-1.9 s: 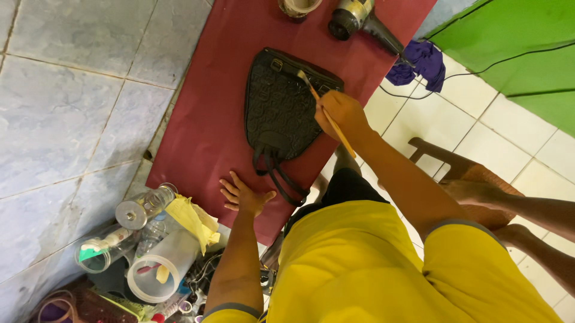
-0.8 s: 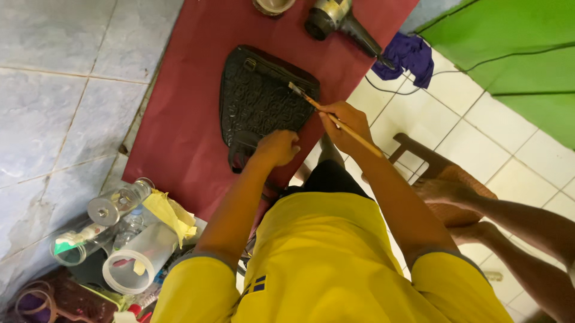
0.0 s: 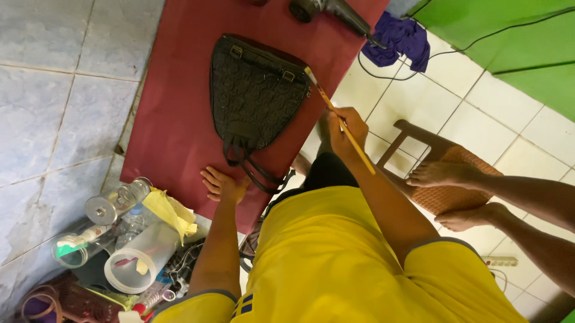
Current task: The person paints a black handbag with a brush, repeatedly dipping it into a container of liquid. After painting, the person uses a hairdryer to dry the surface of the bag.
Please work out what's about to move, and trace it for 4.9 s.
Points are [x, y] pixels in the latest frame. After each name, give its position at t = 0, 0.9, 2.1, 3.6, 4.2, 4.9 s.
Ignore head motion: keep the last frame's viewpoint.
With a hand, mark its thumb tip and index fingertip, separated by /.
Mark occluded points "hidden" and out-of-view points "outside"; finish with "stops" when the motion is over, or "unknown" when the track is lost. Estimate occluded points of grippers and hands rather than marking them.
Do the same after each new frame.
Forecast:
wooden-handled paintbrush: [340, 120] [331, 128] [331, 129] [327, 137] [326, 133] [268, 104]
right hand: [334, 112]/[335, 113] [324, 120]/[324, 120] [322, 120]/[324, 121] [316, 126]/[319, 129] [317, 121]/[319, 127] [257, 95]/[261, 98]

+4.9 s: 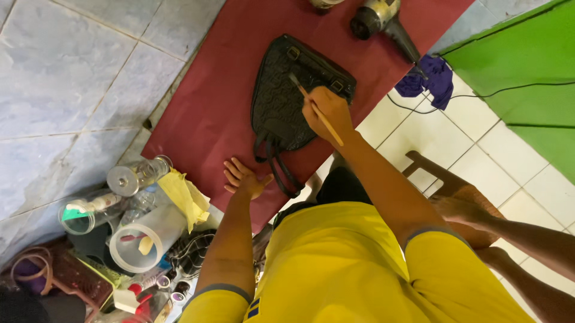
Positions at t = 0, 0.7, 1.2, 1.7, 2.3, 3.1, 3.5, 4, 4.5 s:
wooden-handled paintbrush: [316, 109] [291, 92] [299, 91] [296, 101] [304, 49] [301, 94] [327, 132] [372, 143] [381, 3]
right hand: [308, 99]/[311, 103] [281, 86]/[285, 85] [290, 82]/[295, 84] [286, 94]/[292, 94] [294, 46]/[292, 47] [294, 89]/[300, 88] [324, 126]/[329, 124] [363, 137]/[367, 135] outside

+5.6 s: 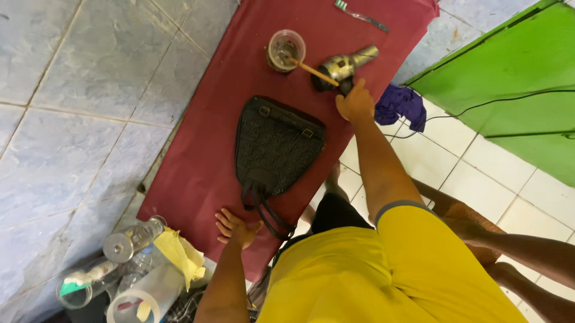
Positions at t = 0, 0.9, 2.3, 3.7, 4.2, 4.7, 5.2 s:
silver and black hairdryer: [341, 70] [311, 184] [289, 169] [325, 178] stops
right hand: [340, 96]/[358, 88] [318, 206]/[331, 196] [299, 192]/[311, 180] [331, 196]/[343, 189] [333, 197]/[346, 189] [332, 195]/[345, 188] [328, 197]/[341, 189]

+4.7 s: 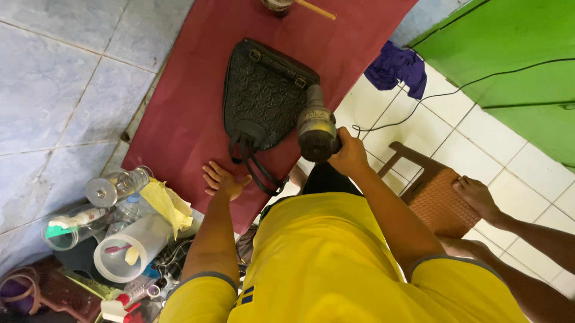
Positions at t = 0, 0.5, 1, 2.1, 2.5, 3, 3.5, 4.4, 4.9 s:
silver and black hairdryer: [317, 129] [315, 129] [316, 127] [298, 112] [282, 111] [277, 113] [265, 103] [254, 98] [256, 106]
right hand: [323, 148]/[337, 142] [319, 149]/[333, 142] [321, 147]/[334, 142] [303, 137]/[319, 132] [293, 137]/[305, 125] [289, 137]/[302, 123] [280, 126]/[292, 112] [269, 118]/[280, 106] [271, 127]/[283, 115]

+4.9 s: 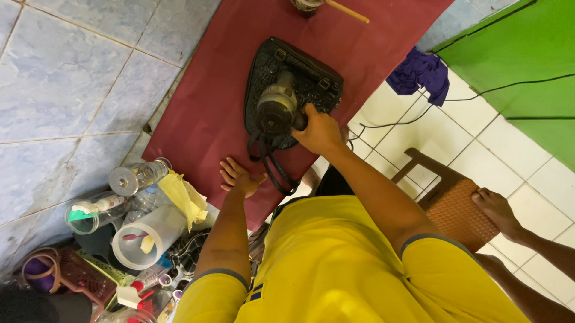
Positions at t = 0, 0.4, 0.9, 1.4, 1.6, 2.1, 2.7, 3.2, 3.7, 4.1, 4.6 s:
silver and black hairdryer: [279, 106] [273, 104] [247, 86] [244, 84] [244, 79] [243, 76] [243, 74] [241, 76] [245, 67] [242, 66] [251, 95]
right hand: [292, 127]/[305, 115] [287, 126]/[300, 113] [262, 109]/[277, 97] [259, 107]/[274, 97] [259, 102]/[274, 95] [259, 101]/[274, 92] [258, 99]/[272, 91] [255, 101]/[271, 90] [258, 94]/[274, 88] [255, 93]/[270, 85] [266, 116]/[281, 106]

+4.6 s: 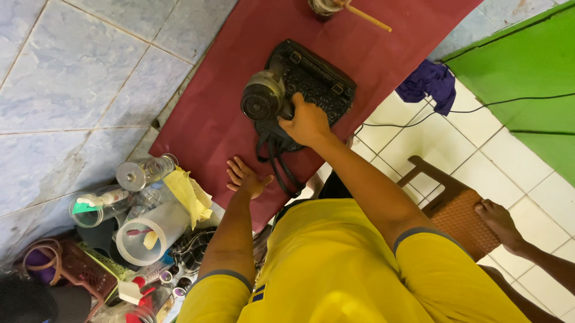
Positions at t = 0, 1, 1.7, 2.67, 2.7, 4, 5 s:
silver and black hairdryer: [265, 96] [280, 105] [292, 109] [308, 119] [309, 118] [343, 133] [383, 112]
right hand: [279, 118]/[294, 108] [295, 129]/[308, 118] [306, 132]/[319, 122] [319, 141]/[332, 132] [319, 142]/[332, 132] [347, 157]/[362, 148] [366, 144]/[372, 154]

